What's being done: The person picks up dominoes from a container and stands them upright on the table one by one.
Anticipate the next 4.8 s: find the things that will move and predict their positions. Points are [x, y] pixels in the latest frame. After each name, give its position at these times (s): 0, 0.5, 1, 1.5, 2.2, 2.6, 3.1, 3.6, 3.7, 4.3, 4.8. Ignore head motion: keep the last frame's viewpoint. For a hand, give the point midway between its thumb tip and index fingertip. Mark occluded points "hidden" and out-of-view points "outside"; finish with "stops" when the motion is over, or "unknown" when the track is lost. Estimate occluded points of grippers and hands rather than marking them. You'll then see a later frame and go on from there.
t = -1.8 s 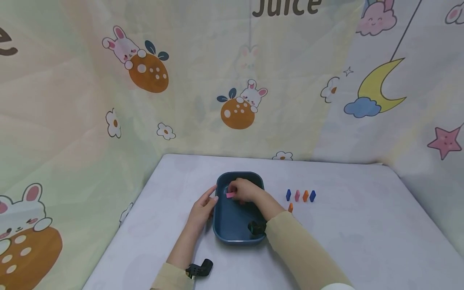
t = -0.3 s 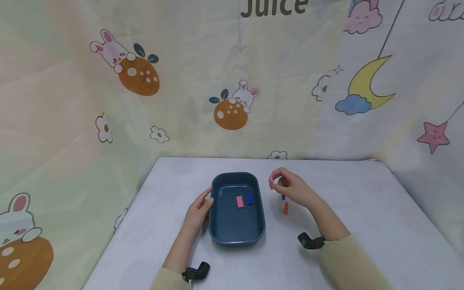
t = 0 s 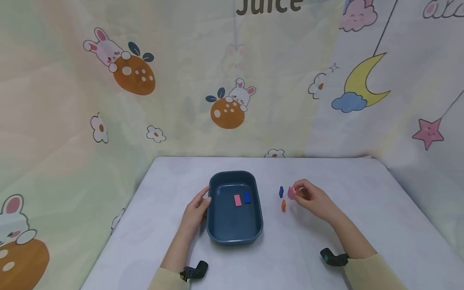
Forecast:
pink domino: [291, 193] [294, 205] stops
pink domino: [238, 200] [238, 200] [238, 200] [238, 200] [238, 200] [238, 200] [238, 200] [233, 201] [227, 199] [223, 197] [221, 198]
right hand: [294, 195] [298, 206] [296, 207] [296, 206] [286, 193] [250, 183] [231, 191] [226, 195] [223, 192] [224, 200] [223, 201]

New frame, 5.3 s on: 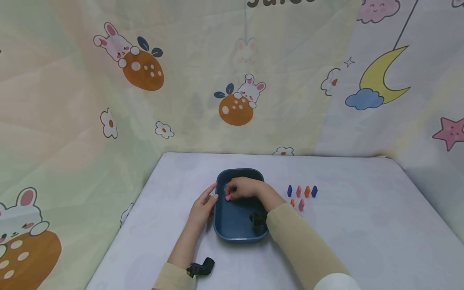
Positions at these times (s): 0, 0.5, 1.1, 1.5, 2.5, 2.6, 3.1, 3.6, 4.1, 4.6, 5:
pink domino: [229, 197] [229, 184] [253, 176] [277, 182] [311, 201] [311, 203] stops
right hand: [228, 198] [229, 187] [253, 177] [278, 184] [316, 203] [315, 203] [314, 205] [311, 193] [256, 185] [238, 191] [238, 195]

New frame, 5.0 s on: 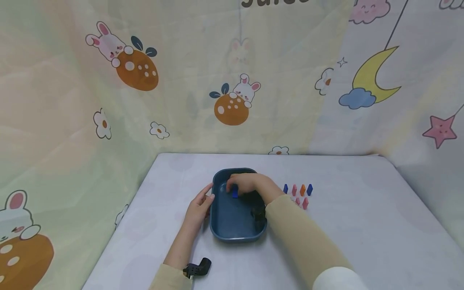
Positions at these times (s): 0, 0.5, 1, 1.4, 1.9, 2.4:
blue domino: [235, 192] [232, 192] [228, 189] [234, 176] [274, 178] [309, 192]
right hand: [234, 194] [231, 196] [228, 193] [235, 179] [276, 178] [310, 192]

